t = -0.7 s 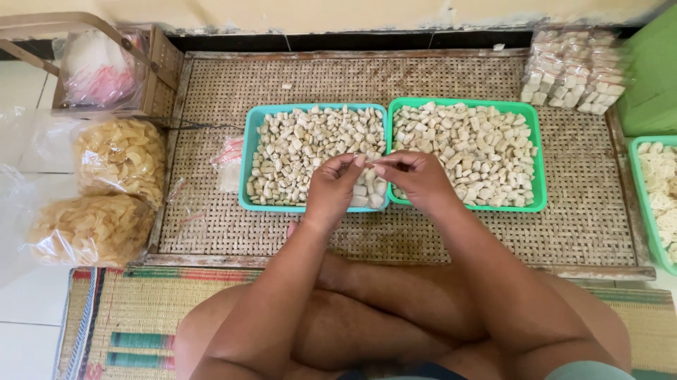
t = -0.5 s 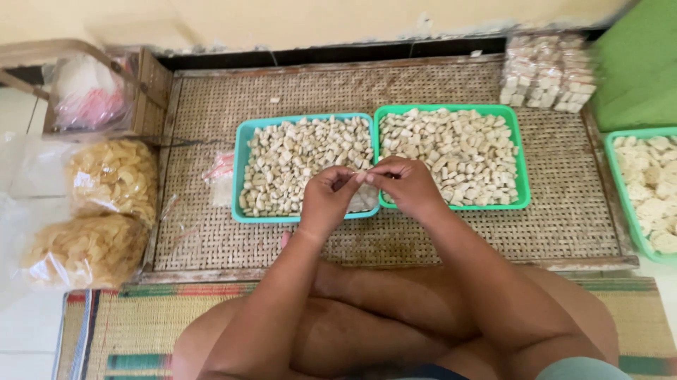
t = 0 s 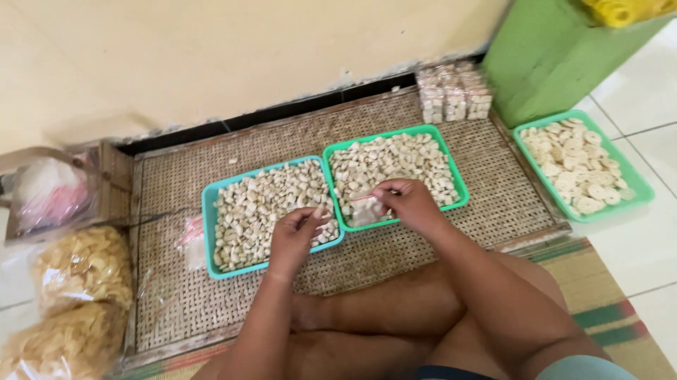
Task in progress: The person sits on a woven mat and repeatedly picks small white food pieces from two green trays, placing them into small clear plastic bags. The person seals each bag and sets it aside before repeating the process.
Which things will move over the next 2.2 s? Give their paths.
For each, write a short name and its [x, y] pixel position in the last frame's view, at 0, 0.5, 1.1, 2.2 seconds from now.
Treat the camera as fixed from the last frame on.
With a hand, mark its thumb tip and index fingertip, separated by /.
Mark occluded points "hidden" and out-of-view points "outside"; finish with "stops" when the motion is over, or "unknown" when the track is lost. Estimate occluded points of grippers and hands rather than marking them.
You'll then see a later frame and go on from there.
small clear plastic bag of white food pieces: [366, 209] [480, 138] [458, 106] hidden
left hand: [321, 212]/[323, 211] [320, 218]/[323, 220] [321, 202]/[325, 207] [310, 241]/[309, 237]
right hand: [379, 195]/[376, 195] [491, 126]/[492, 126] [463, 100]/[463, 101] [367, 202]/[359, 191]

